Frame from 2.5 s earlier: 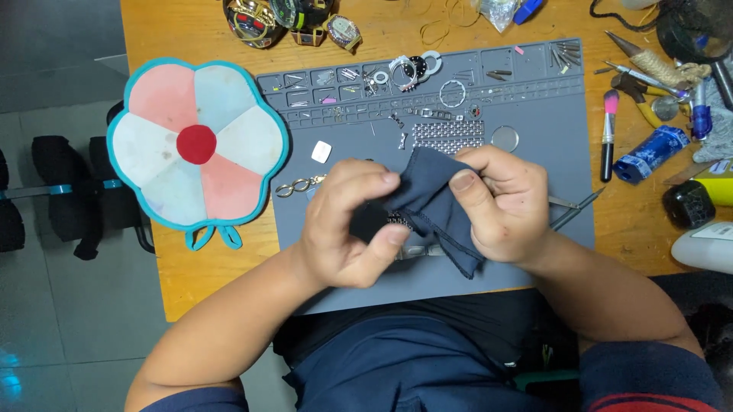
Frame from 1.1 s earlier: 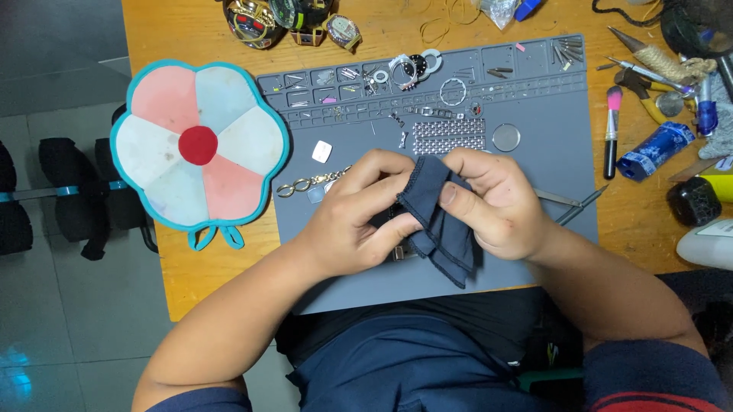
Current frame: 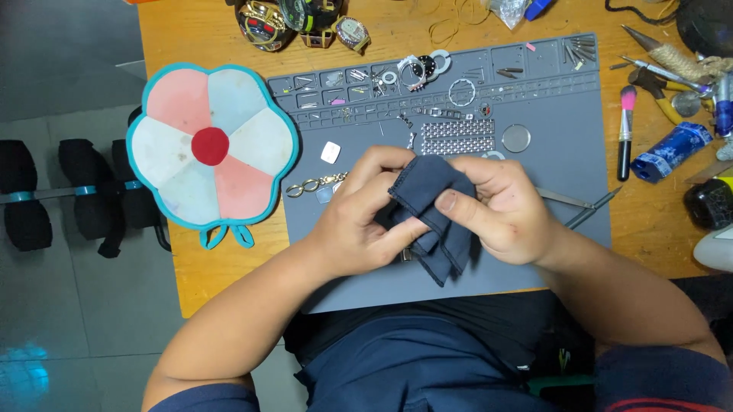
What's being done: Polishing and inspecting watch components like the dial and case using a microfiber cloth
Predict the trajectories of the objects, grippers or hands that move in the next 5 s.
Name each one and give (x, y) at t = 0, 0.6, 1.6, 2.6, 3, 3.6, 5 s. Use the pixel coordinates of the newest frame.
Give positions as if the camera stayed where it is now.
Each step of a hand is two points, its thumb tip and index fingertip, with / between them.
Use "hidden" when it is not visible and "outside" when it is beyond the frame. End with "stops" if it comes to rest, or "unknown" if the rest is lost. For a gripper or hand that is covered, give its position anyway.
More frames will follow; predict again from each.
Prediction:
dark blue microfiber cloth: (433, 212) (440, 199) (442, 188) (442, 196) (457, 179) (446, 189) (455, 182)
left hand: (433, 214)/(428, 187) (433, 207)/(432, 180) (431, 202)/(408, 181) (433, 209)/(437, 172) (430, 208)/(437, 165) (437, 208)/(422, 176) (406, 179)/(426, 180)
right hand: (437, 189)/(430, 200) (449, 168)/(442, 196) (459, 161)/(453, 166) (446, 167)/(442, 184) (469, 151)/(452, 164) (452, 173)/(453, 202) (448, 173)/(454, 189)

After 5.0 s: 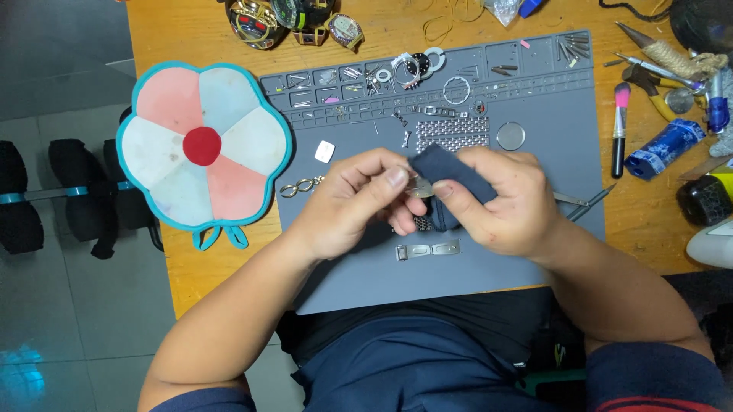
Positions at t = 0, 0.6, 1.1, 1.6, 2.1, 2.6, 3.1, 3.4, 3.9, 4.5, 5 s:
dark blue microfiber cloth: (451, 181) (442, 189) (434, 189) (428, 204) (447, 186) (449, 149) (433, 164) (430, 177) (439, 180) (436, 179) (527, 172)
round watch dial: (417, 184) (412, 185) (408, 186) (404, 185) (413, 177) (415, 183) (421, 185) (409, 177) (416, 180) (416, 183) (407, 172)
left hand: (401, 178)/(421, 179) (401, 182)/(407, 158) (401, 191)/(397, 150) (403, 205)/(386, 151) (403, 192)/(406, 155) (410, 199)/(408, 159) (423, 210)/(415, 172) (415, 202)/(403, 157) (421, 205)/(406, 157) (420, 209)/(410, 153) (405, 193)/(396, 141)
right hand: (444, 171)/(450, 188) (429, 183)/(435, 183) (448, 186)/(430, 176) (445, 196)/(419, 182) (469, 168)/(455, 148) (451, 169)/(435, 158) (436, 182)/(426, 176) (431, 192)/(425, 188) (441, 178)/(437, 168) (435, 189)/(438, 187) (422, 211)/(420, 212)

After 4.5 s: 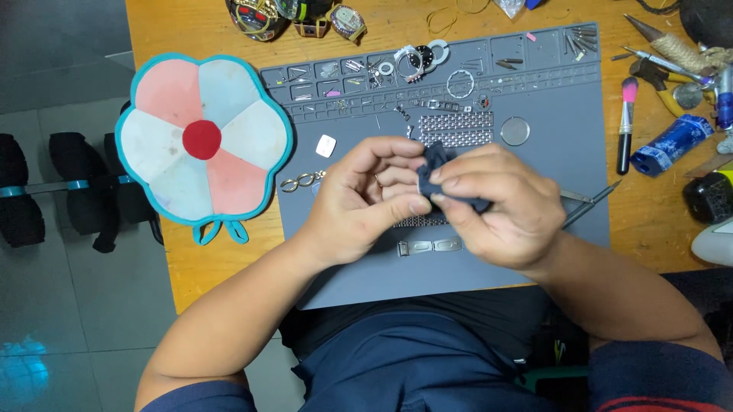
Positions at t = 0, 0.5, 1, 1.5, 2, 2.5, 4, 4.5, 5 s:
dark blue microfiber cloth: (441, 174) (527, 169) (603, 165) (618, 164) (633, 163) stops
round watch dial: (420, 179) (411, 167) (407, 165) (407, 152) (413, 162) (438, 160) (427, 150) (426, 154) (422, 157)
small round watch movement: (484, 101) (484, 101) (484, 101) (484, 101) hidden hidden (475, 123) (468, 141) (465, 148)
left hand: (423, 205)/(415, 148) (409, 189)/(401, 136) (395, 173)/(411, 140) (407, 174)/(406, 129) (424, 180)/(401, 124) (444, 176)/(431, 131) (412, 154)/(434, 132) (436, 176)/(413, 128) (437, 178)/(397, 129)
right hand: (440, 185)/(443, 183) (426, 207)/(425, 208) (612, 112)/(607, 105) (555, 128)/(567, 77) (483, 104)/(495, 64) (476, 104)/(490, 72) (496, 110)/(493, 95) (478, 142)/(476, 131) (475, 146)/(479, 132)

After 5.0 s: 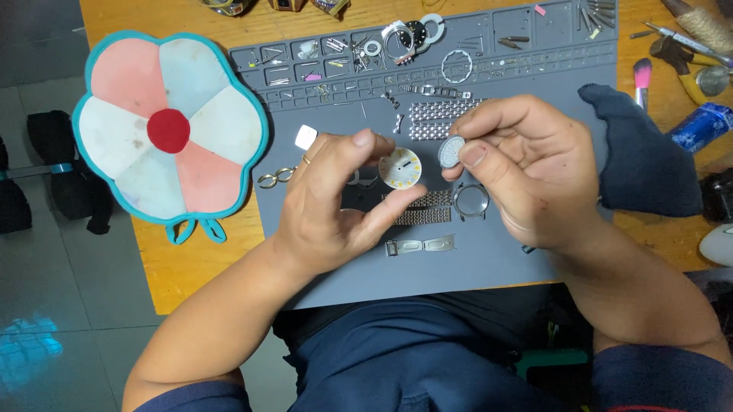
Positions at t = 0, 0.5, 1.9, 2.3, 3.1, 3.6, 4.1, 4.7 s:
round watch dial: (400, 168) (410, 182) (403, 177) (406, 179) (412, 178) (413, 184) (414, 186) (417, 190)
small round watch movement: (452, 152) (485, 153) (419, 184) (417, 186) (417, 181) (419, 191) stops
left hand: (419, 188)/(366, 140) (431, 206)/(374, 151) (419, 196)/(379, 174) (423, 202)/(388, 178) (426, 209)/(397, 183) (430, 208)/(394, 183) (430, 211)/(397, 186) (428, 216)/(402, 194)
right hand: (463, 151)/(468, 136) (491, 149)/(493, 126) (432, 185)/(422, 200) (433, 180)/(428, 195) (427, 193)/(423, 194) (428, 204)/(436, 202) (426, 204)/(435, 204) (423, 212)/(430, 201)

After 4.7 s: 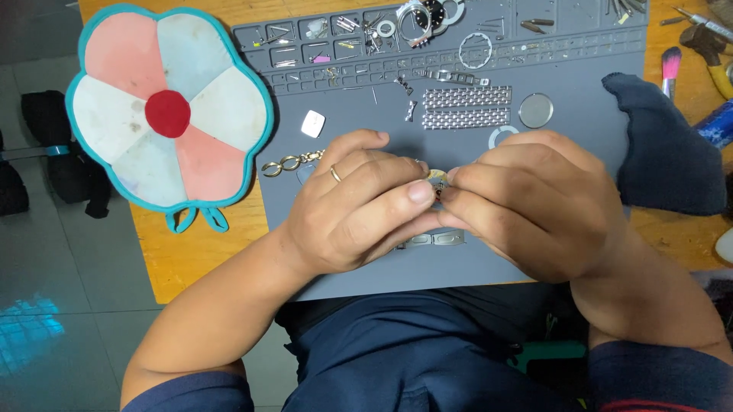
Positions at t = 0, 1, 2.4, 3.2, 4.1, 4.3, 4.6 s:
round watch dial: (436, 184) (434, 187) (420, 189) (420, 168) (417, 173) stops
small round watch movement: (440, 190) (438, 193) (428, 189) (420, 172) (419, 167) (421, 169) (424, 172)
left hand: (445, 212)/(423, 189) (447, 210)/(423, 195) (430, 219)/(403, 162) (396, 155)/(432, 137) (400, 148)/(398, 175) stops
right hand: (443, 209)/(450, 196) (449, 209)/(455, 204) (454, 202)/(440, 191) (461, 178)/(435, 169) (422, 178)/(425, 170) (436, 176)/(430, 162) (437, 178)/(432, 165)

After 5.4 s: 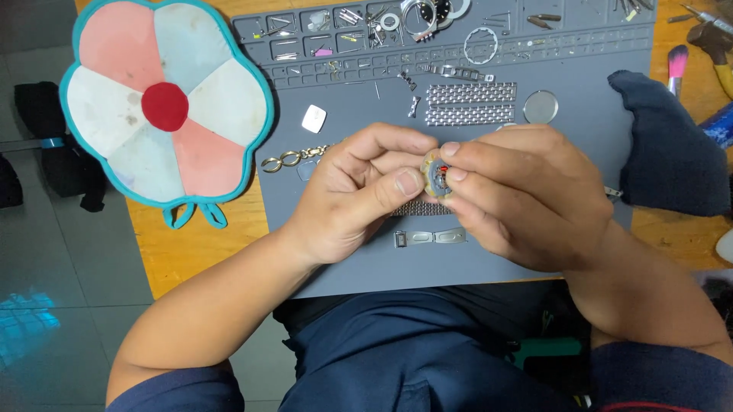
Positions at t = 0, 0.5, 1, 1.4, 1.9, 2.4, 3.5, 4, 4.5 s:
round watch dial: (435, 175) (437, 181) (438, 178) (439, 178) (439, 179) (432, 172) (443, 162) (423, 155) (395, 143)
small round watch movement: (441, 176) (443, 183) (444, 180) (446, 179) (446, 179) (437, 173) (443, 157) (424, 155) (395, 143)
left hand: (414, 183)/(429, 151) (423, 195)/(435, 156) (425, 197)/(434, 155) (424, 201)/(432, 159) (429, 202)/(434, 162) (425, 196)/(422, 155) (398, 153)/(420, 133) (414, 161)/(431, 163) (388, 149)/(392, 161)
right hand: (453, 189)/(456, 181) (447, 193)/(454, 191) (447, 190)/(462, 193) (447, 189)/(464, 186) (449, 185)/(456, 190) (446, 204)/(450, 180) (473, 166)/(457, 153) (462, 168)/(449, 166) outside

